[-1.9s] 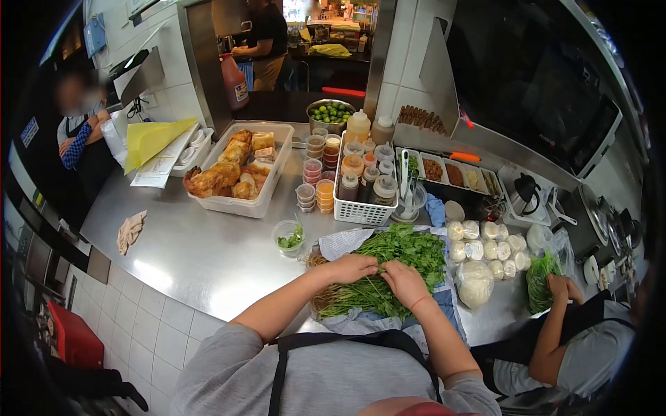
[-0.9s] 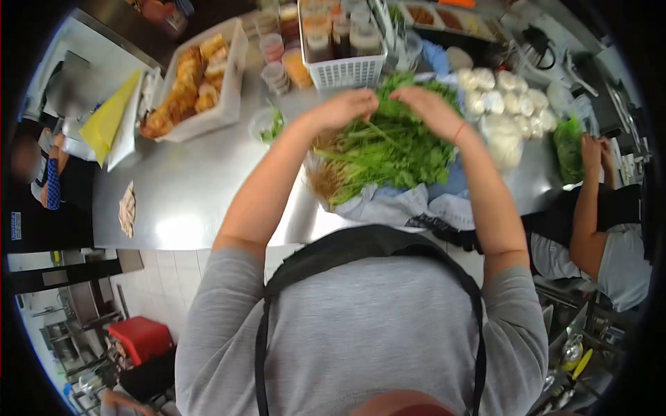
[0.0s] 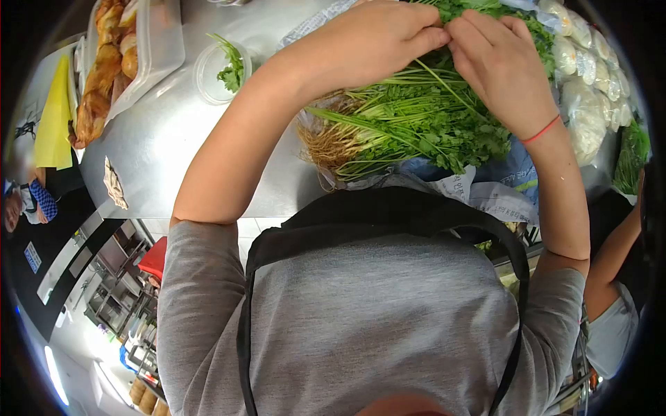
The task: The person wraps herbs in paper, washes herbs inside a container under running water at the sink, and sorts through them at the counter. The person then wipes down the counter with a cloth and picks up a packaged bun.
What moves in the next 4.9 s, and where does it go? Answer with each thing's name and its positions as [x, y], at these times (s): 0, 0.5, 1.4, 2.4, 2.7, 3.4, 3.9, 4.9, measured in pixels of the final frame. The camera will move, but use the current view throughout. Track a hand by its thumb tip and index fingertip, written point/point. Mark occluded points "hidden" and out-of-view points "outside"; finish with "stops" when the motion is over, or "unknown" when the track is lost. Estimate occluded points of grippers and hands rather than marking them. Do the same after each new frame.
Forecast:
large bunch of cilantro: [427, 109] [428, 117] [374, 163] stops
handful of cilantro sprigs: hidden [451, 22] [168, 118] [172, 195] [116, 199] [57, 182] [44, 122] [59, 176]
left hand: [448, 40]/[432, 35] [445, 32]/[438, 42] [206, 215]/[188, 210] [331, 301]/[320, 296] [353, 305]/[342, 298] [408, 259]/[408, 258] [370, 247]/[366, 244] [289, 347]/[282, 346]
right hand: [460, 44]/[455, 30] [459, 41]/[467, 42] [44, 106]/[67, 83] [127, 155]/[125, 155] [81, 150]/[83, 147] unknown

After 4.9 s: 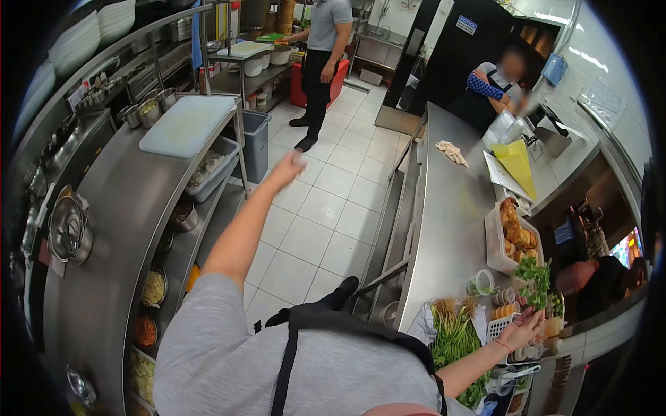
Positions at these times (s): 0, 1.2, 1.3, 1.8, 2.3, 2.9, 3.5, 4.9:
clear plastic container: [481, 283] [481, 283] [481, 283] [481, 283] [482, 283] [477, 282] hidden [468, 275]
large bunch of cilantro: [458, 343] [458, 343] [458, 343] [458, 343] [458, 343] [458, 343] [458, 343] [446, 354]
newspaper wrapping: [429, 324] [429, 324] [429, 324] [429, 324] [429, 324] [429, 324] [416, 370] [449, 355]
handful of cilantro sprigs: [535, 281] hidden hidden [500, 284] [483, 281] [486, 280] hidden [472, 273]
left hand: [305, 165]/[300, 154] [491, 270]/[513, 259] [488, 280]/[506, 273] [470, 276]/[486, 260] [479, 289]/[495, 271] [476, 292]/[493, 271] [489, 297]/[508, 283] [451, 344]/[466, 341]
right hand: [538, 314]/[541, 310] [534, 314]/[537, 311] [536, 309]/[540, 307] [520, 289]/[520, 287] [485, 291]/[486, 286] [487, 288]/[490, 284] [495, 366]/[498, 364] [454, 372]/[469, 369]

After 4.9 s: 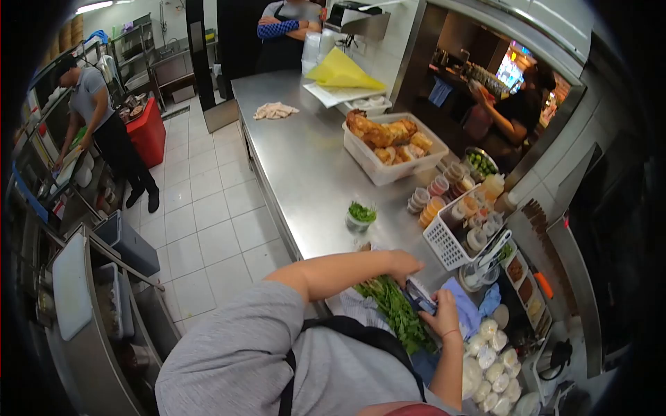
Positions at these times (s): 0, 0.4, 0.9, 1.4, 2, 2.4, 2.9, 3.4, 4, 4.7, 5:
large bunch of cilantro: [398, 310] [390, 315] [406, 298] [398, 295] [404, 319] hidden hidden hidden hidden hidden hidden
newspaper wrapping: [406, 300] [399, 322] [405, 303] [400, 304] [393, 289] [391, 300] [393, 307] [396, 306] [392, 315] [386, 322] [394, 322]
left hand: [399, 289]/[412, 274] [392, 290]/[410, 275] [402, 273]/[423, 269] [385, 334]/[393, 332] [370, 334]/[388, 327] [391, 321]/[413, 302] [383, 303]/[405, 295] [383, 309]/[408, 286] [378, 321]/[397, 309] [358, 328]/[391, 306] [361, 332]/[386, 304]
right hand: [423, 313]/[435, 300] [420, 323]/[430, 302] [427, 301]/[438, 285] [425, 305]/[440, 285] [416, 321]/[430, 302] [414, 324]/[428, 305] [413, 324]/[430, 300] [401, 333]/[421, 307] [390, 346]/[406, 330] [378, 352]/[399, 319] [383, 346]/[398, 331]

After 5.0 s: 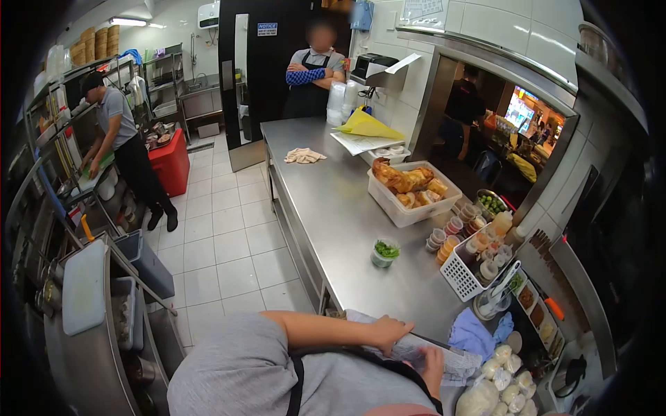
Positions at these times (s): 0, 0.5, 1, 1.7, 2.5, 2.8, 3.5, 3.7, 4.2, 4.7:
newspaper wrapping: [414, 348] [421, 340] [485, 273] [471, 198] [423, 213] [400, 199] [402, 220] [413, 202] [415, 170] [322, 149]
red rubber band: hidden hidden hidden hidden hidden hidden hidden [427, 241] [403, 207] [312, 104]
left hand: [385, 354]/[408, 328] [400, 343]/[420, 316] [443, 329]/[458, 287] [493, 297]/[502, 282] [422, 231]/[462, 167] [393, 240]/[393, 195] [404, 238]/[394, 212] [418, 244]/[415, 232] [403, 190]/[397, 203] [316, 101]/[313, 89]
right hand: [406, 364]/[421, 349] [428, 344]/[427, 340] [463, 291]/[480, 286] [475, 238]/[502, 220] [422, 221]/[426, 195] [410, 218]/[405, 201] [414, 210]/[425, 197] [420, 196]/[442, 201] [401, 170]/[429, 173] [330, 171]/[345, 144]

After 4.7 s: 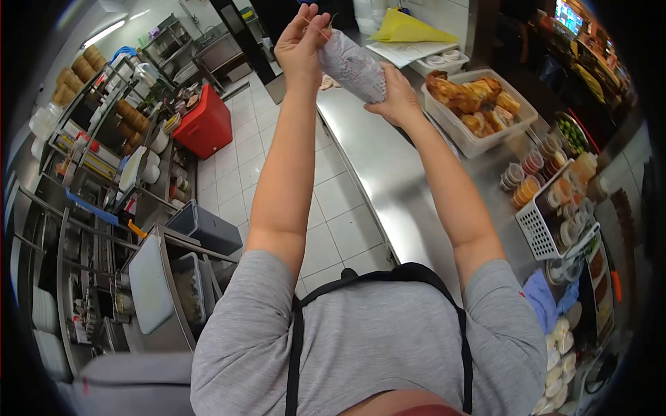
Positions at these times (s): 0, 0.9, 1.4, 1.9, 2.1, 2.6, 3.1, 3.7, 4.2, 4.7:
clear plastic container: [455, 200] [455, 200] [455, 200] [455, 200] [455, 200] [455, 200] [455, 200] [455, 200] [446, 176] [279, 86]
newspaper wrapping: [356, 71] [305, 107] [323, 87] [369, 52] [388, 49] [474, 64] [470, 59] stops
handful of cilantro sprigs: [458, 196] [458, 196] [458, 196] [458, 196] [458, 196] [458, 196] [458, 196] [458, 196] [446, 172] [277, 82]
red rubber band: [312, 26] [231, 100] [277, 88] [353, 37] [368, 28] hidden hidden hidden hidden hidden
left hand: [315, 21]/[306, 6] [218, 97]/[231, 79] [263, 82]/[279, 74] [343, 49]/[353, 47] [364, 42]/[371, 40] [378, 52]/[386, 28] [347, 71]/[352, 56] [347, 82]/[360, 74] [340, 109]/[353, 99] [269, 83]/[279, 84]
right hand: [368, 106]/[380, 66] [292, 106]/[287, 91] [311, 81]/[308, 72] [345, 17]/[353, 15] [366, 14]/[389, 18] [458, 27]/[477, 42] [505, 29]/[529, 46] [498, 211]/[503, 241] [427, 175]/[455, 157] [279, 74]/[288, 61]

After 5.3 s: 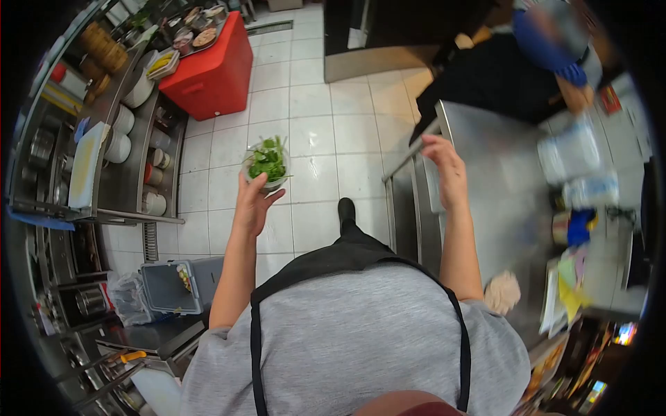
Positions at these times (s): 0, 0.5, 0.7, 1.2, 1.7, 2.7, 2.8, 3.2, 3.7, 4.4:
clear plastic container: [266, 166] [239, 64] [231, 39] outside outside outside outside outside outside outside
handful of cilantro sprigs: [267, 160] [238, 59] [233, 36] outside outside outside outside outside outside outside
left hand: [262, 173]/[257, 157] [233, 61]/[232, 63] [226, 37]/[228, 40] outside outside outside outside outside outside outside
right hand: [439, 149]/[426, 154] [334, 26]/[332, 22] [329, 58]/[333, 56] [349, 66]/[356, 72] outside outside outside outside outside outside

